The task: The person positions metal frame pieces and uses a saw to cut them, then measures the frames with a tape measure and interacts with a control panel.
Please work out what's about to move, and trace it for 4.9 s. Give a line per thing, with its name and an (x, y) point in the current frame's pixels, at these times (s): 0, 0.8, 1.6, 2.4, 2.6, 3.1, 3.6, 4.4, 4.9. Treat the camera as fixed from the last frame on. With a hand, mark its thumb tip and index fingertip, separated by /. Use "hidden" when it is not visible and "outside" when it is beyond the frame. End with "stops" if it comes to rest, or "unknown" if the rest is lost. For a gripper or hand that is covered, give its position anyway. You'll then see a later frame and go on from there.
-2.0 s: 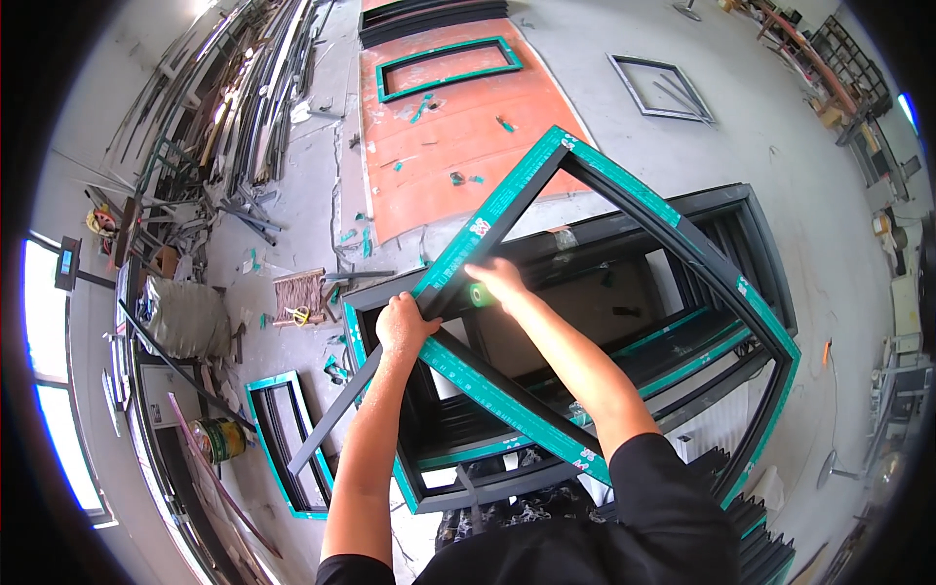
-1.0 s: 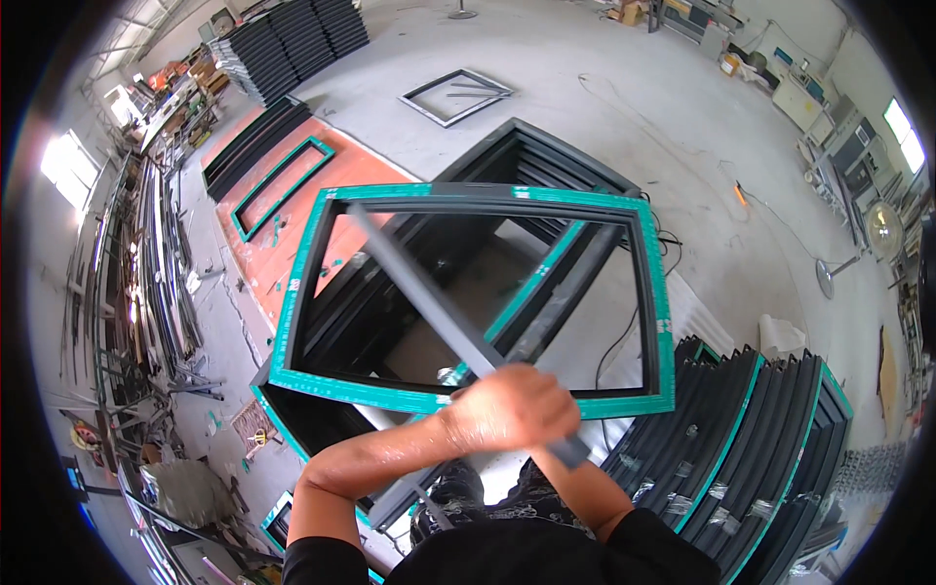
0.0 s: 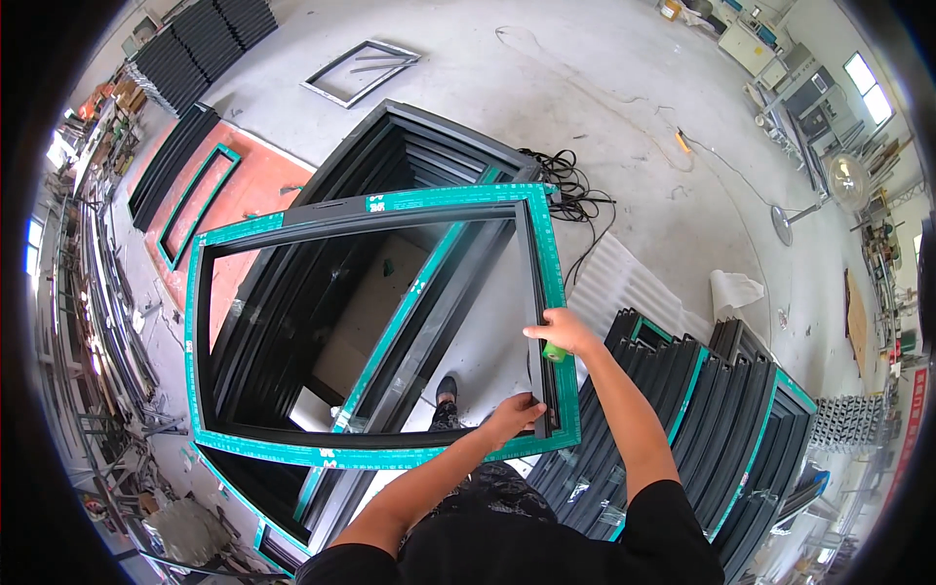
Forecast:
dark gray metal strip: (534, 312) (532, 321) (536, 319) (530, 319) (530, 320) (534, 318) (539, 312) (533, 316) (546, 295)
green tape roll: (556, 350) (577, 397) (577, 394) (573, 391) (569, 390) (571, 388) hidden hidden (575, 322)
left hand: (544, 403)/(545, 407) (545, 398)/(543, 399) (551, 401)/(545, 400) (544, 400)/(537, 397) (544, 399)/(536, 398) (548, 397)/(538, 395) (559, 399)/(543, 396) (554, 402)/(543, 400) (571, 401)/(556, 392)
right hand: (525, 332)/(548, 333) (556, 373)/(570, 370) (550, 376)/(566, 372) (544, 372)/(564, 370) (542, 374)/(562, 372) (544, 373)/(562, 370) (534, 318)/(565, 303) (528, 312)/(559, 296) (541, 304)/(560, 284)

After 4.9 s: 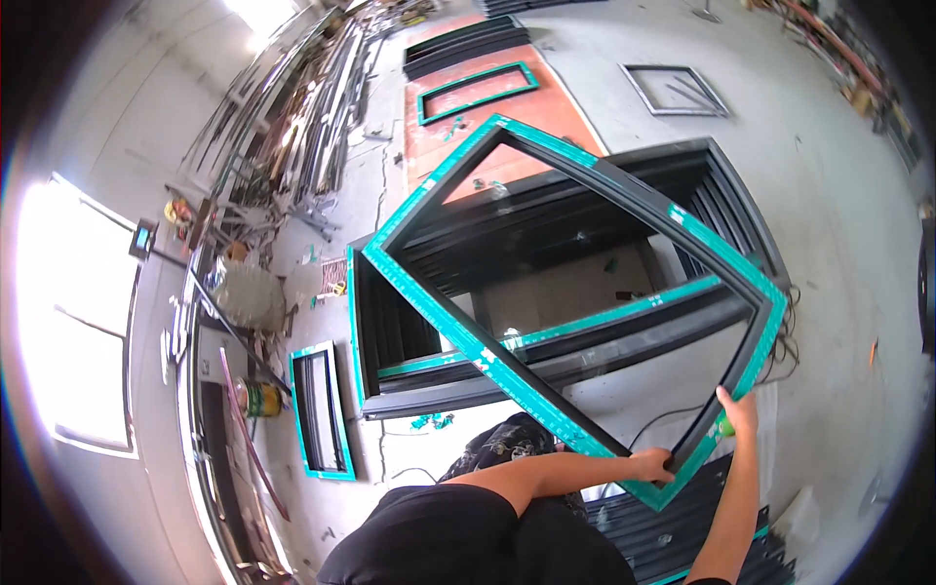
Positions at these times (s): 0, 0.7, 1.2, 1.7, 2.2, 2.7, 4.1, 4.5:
dark gray metal strip: (727, 389) (733, 408) (714, 399) (717, 390) (696, 345) (465, 323) (321, 314) (312, 288)
green tape roll: (725, 427) (734, 438) (716, 428) (719, 419) (732, 433) (602, 444) (308, 345) (291, 301)
left hand: (672, 481)/(666, 465) (676, 493)/(670, 483) (666, 479)/(653, 470) (669, 473)/(654, 465) (646, 413)/(631, 424) (472, 402)/(481, 417) (285, 344)/(286, 354) (259, 297)/(267, 303)
right hand: (719, 392)/(738, 390) (727, 405)/(739, 412) (713, 395)/(726, 416) (717, 383)/(725, 411) (748, 407)/(743, 416) (615, 417)/(613, 415) (301, 331)/(306, 337) (288, 289)/(290, 294)

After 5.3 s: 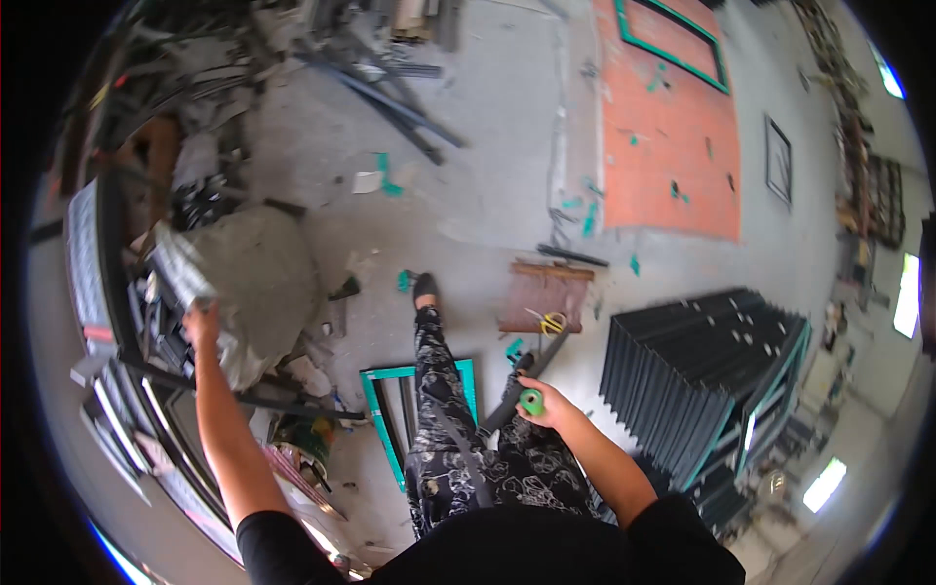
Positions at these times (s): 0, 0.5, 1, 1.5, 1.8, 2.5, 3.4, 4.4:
dark gray metal strip: (524, 380) (556, 324) (567, 284) (567, 284) (567, 284) (567, 284) (567, 284) hidden
green tape roll: (532, 401) (536, 349) (565, 471) (577, 514) (588, 531) (628, 547) (672, 543) (708, 513)
blue and silver tape measure: hidden (233, 335) (563, 439) (594, 492) (603, 515) (651, 534) (691, 539) (714, 501)
left hand: (214, 304)/(193, 301) (230, 325)/(217, 313) (568, 438)/(560, 416) (606, 487)/(592, 477) (622, 508)/(607, 503) (694, 501)/(691, 498) (758, 483)/(756, 482) (749, 447)/(744, 448)
right hand: (522, 380)/(523, 390) (540, 322)/(534, 335) (563, 460)/(581, 425) (596, 504)/(596, 483) (610, 518)/(603, 506) (649, 534)/(636, 523) (688, 528)/(682, 523) (719, 493)/(715, 490)

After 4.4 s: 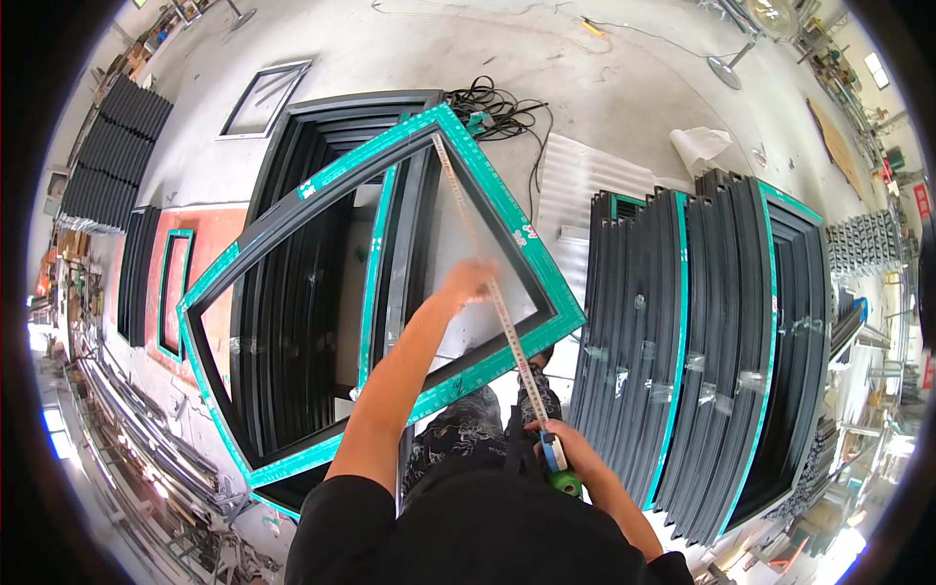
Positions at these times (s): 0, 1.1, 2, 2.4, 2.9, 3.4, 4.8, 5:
green tape roll: (566, 484) (603, 437) (593, 443) (591, 440) (580, 441) (576, 443) stops
blue and silver tape measure: (553, 450) (586, 409) (581, 413) (580, 409) (574, 404) (573, 402) (573, 395) (572, 393)
left hand: (495, 258)/(494, 277) (504, 245)/(502, 260) (504, 243)/(499, 258) (502, 241)/(497, 257) (500, 237)/(495, 254) (495, 232)/(491, 252) stops
right hand: (548, 424)/(530, 432) (577, 389)/(567, 396) (571, 394)/(561, 402) (571, 389)/(561, 395) (568, 384)/(560, 385) (567, 384)/(562, 383) (570, 378)/(569, 374) (569, 377)/(568, 373)

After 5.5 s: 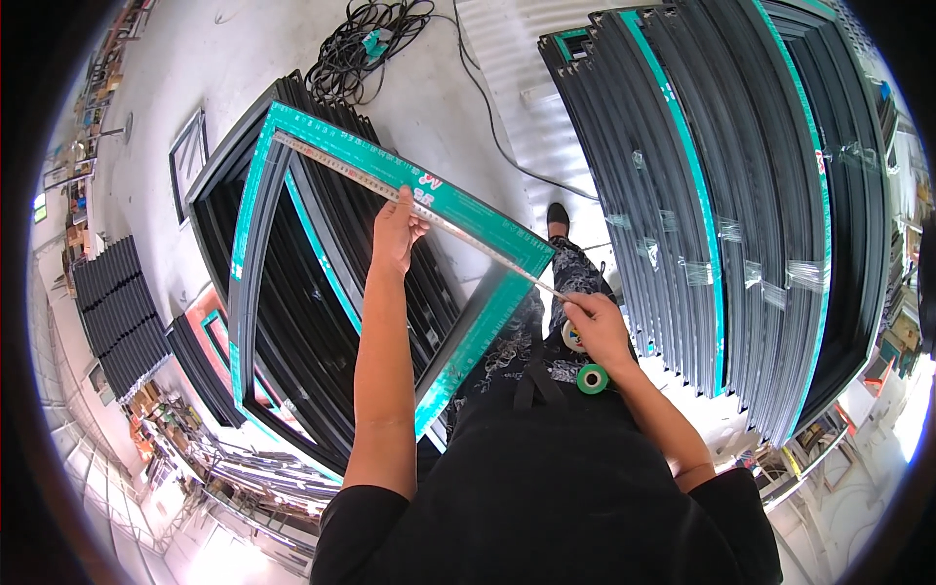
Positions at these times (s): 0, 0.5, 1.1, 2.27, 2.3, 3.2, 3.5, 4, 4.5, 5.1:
green tape roll: (592, 379) (594, 377) (592, 375) (593, 370) (595, 371) (543, 387) (452, 428) (503, 465) (482, 492) (485, 503)
blue and silver tape measure: (575, 335) (576, 334) (574, 329) (573, 329) (573, 328) (550, 308) (522, 312) (557, 365) (554, 439) (519, 502)
left hand: (404, 187)/(417, 207) (405, 186)/(420, 205) (404, 186)/(417, 205) (400, 200)/(416, 223) (402, 206)/(419, 230) (571, 378)/(560, 345) (470, 395)/(459, 387) (506, 438)/(502, 446) (486, 464)/(483, 473) (510, 489)/(504, 492)
right hand: (569, 308)/(567, 302) (570, 306)/(567, 299) (568, 303)/(566, 296) (567, 300)/(567, 295) (568, 301)/(568, 295) (539, 286)/(531, 283) (496, 290)/(489, 289) (521, 359)/(531, 362) (523, 438)/(532, 435) (493, 503)/(503, 499)

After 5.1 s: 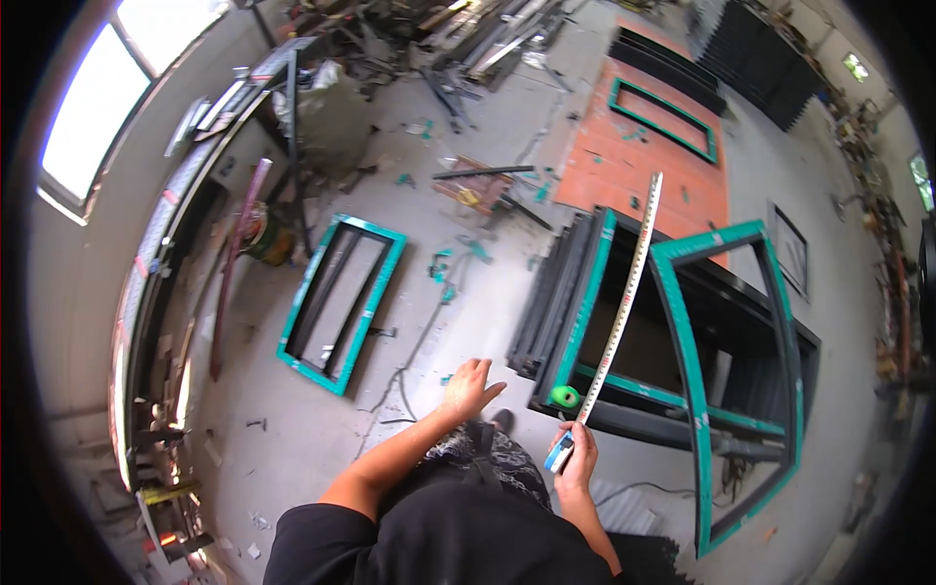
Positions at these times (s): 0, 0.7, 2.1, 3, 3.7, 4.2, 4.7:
blue and silver tape measure: (559, 453) (419, 281) (381, 66) (376, 30) (370, 28) (383, 23) (401, 21)
left hand: (502, 386)/(488, 362) (376, 290)/(373, 290) (346, 86)/(344, 91) (370, 37)/(370, 42) (360, 38)/(360, 42) (382, 28)/(380, 33) (393, 24)/(393, 28)
right hand: (580, 426)/(565, 429) (426, 259)/(416, 265) (385, 59)/(379, 64) (377, 29)/(372, 30) (378, 28)/(372, 28) (389, 23)/(385, 23) (404, 20)/(399, 21)

